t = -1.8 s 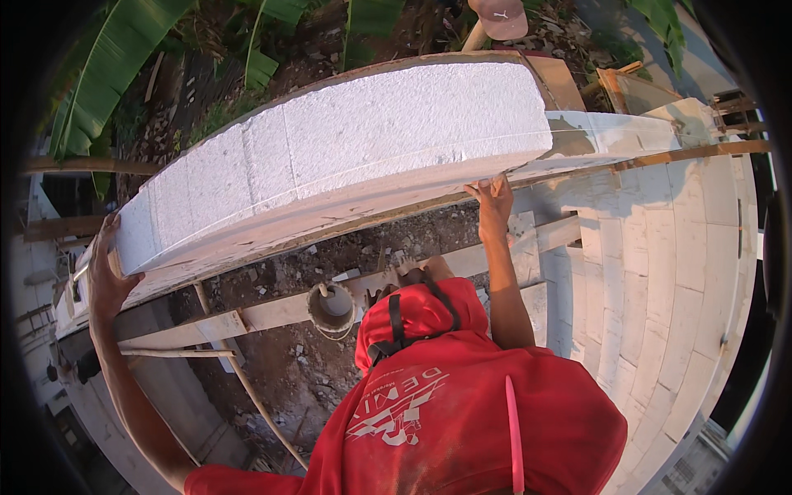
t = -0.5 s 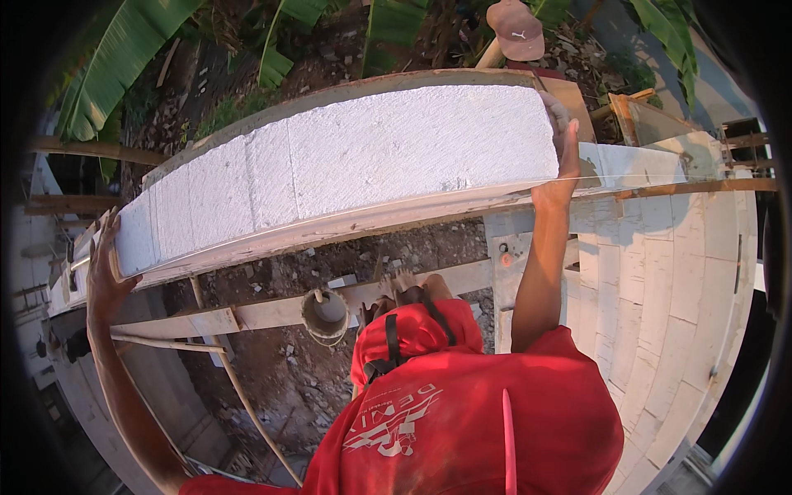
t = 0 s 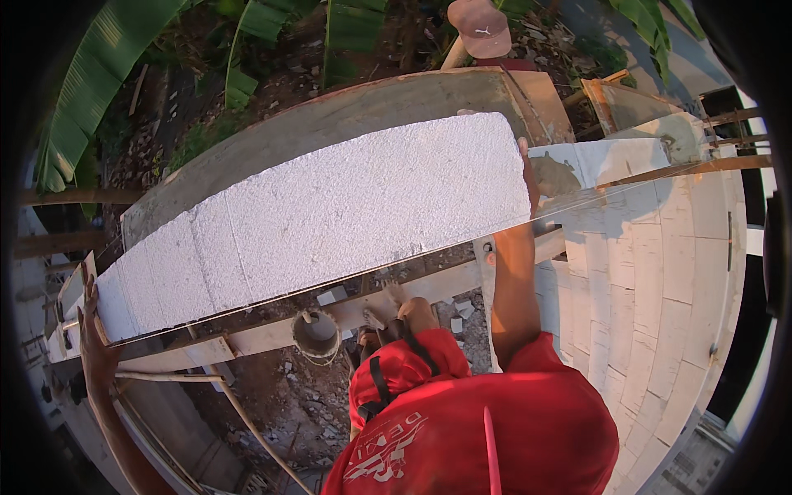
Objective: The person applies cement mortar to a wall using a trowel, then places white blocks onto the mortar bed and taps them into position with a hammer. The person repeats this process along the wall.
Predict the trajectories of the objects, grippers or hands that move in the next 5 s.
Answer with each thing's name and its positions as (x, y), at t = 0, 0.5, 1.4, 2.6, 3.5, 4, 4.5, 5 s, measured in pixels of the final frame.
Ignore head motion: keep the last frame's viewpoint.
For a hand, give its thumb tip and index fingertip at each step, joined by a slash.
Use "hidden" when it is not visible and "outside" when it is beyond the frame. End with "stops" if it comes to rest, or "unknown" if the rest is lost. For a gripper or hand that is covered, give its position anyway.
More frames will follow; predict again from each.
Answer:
white concrete block: (334, 220) (348, 252) (363, 271) (305, 231) (265, 203) (247, 171) stops
metal claw hammer: hidden hidden hidden (71, 329) (71, 329) (72, 319) hidden outside
left hand: (118, 337)/(92, 292) (123, 344)/(91, 295) (128, 354)/(90, 301) (132, 340)/(100, 288) (108, 341)/(75, 286) (87, 306)/(85, 278) unknown
right hand: (523, 140)/(472, 120) (561, 129)/(468, 91) (581, 121)/(497, 76) (571, 97)/(492, 68) (562, 91)/(502, 73) (623, 159)/(584, 112) (632, 237)/(612, 173) (317, 324)/(231, 331)

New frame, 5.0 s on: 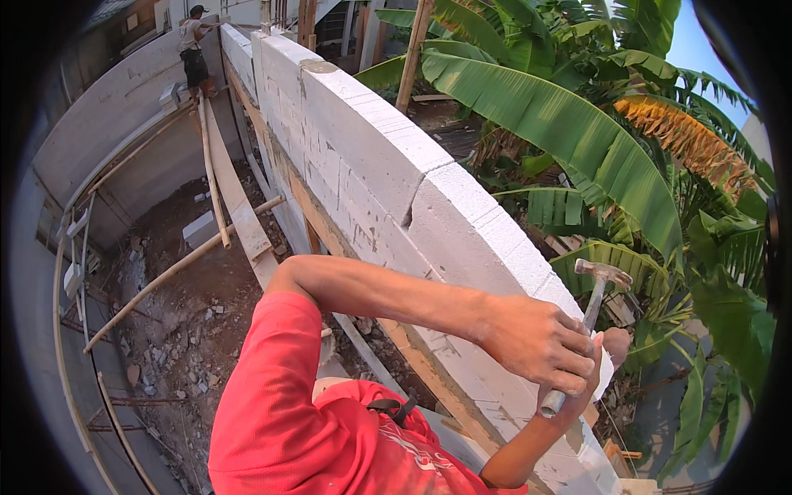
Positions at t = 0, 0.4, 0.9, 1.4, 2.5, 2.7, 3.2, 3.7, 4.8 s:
metal claw hammer: (588, 322) (565, 306) (663, 216) (543, 228) (590, 414) (551, 461) (485, 482) (426, 489) outside
thin white string line: (527, 391) (527, 391) (527, 391) (527, 391) (527, 391) (527, 391) (527, 391) outside outside
left hand: (555, 375)/(566, 372) (476, 178)/(491, 163) (439, 175)/(455, 161) (433, 172)/(451, 157) (423, 154)/(438, 143) (467, 192)/(484, 174) (488, 485)/(486, 487) (435, 475)/(429, 479) (429, 482)/(424, 484)
right hand: (602, 340)/(577, 316) (556, 335)/(548, 323) (649, 248)/(638, 229) (541, 279)/(544, 276) (550, 439)/(552, 430) (516, 473)/(509, 467) outside outside outside

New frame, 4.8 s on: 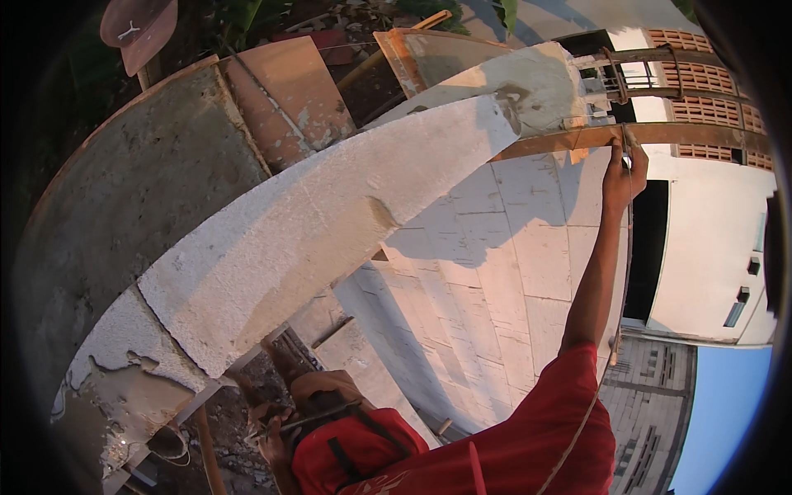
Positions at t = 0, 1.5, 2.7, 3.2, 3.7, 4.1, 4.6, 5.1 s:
metal claw hammer: (303, 422) (274, 414) (251, 407) (245, 402) (241, 397) (235, 403) (235, 411) (235, 405)
thin white string line: (594, 398) hidden (181, 205) (195, 177) (170, 175) (154, 174) (157, 164) (162, 159)
left hand: (275, 418)/(281, 415) (272, 416)/(268, 404) (237, 394)/(253, 395) (235, 387)/(251, 387) (232, 384)/(247, 386) (229, 390)/(243, 390) stops

